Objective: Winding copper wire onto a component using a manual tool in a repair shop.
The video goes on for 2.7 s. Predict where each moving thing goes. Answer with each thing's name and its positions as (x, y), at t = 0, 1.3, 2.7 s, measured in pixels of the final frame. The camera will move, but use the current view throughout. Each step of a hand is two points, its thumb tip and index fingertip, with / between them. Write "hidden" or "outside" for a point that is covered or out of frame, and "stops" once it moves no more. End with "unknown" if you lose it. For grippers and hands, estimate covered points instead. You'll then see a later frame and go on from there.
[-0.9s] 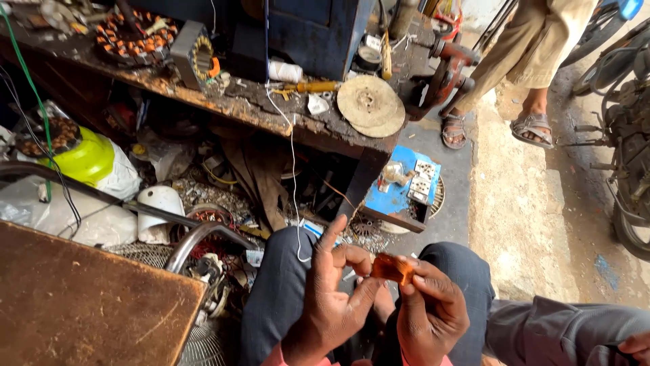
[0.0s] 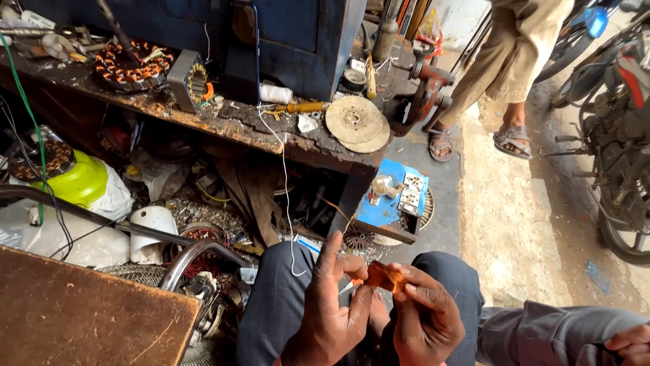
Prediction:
small copper wire coil: (384, 277) (398, 278) (391, 280)
left hand: (370, 287)/(331, 236) (392, 293)/(356, 236) (377, 282)/(359, 233)

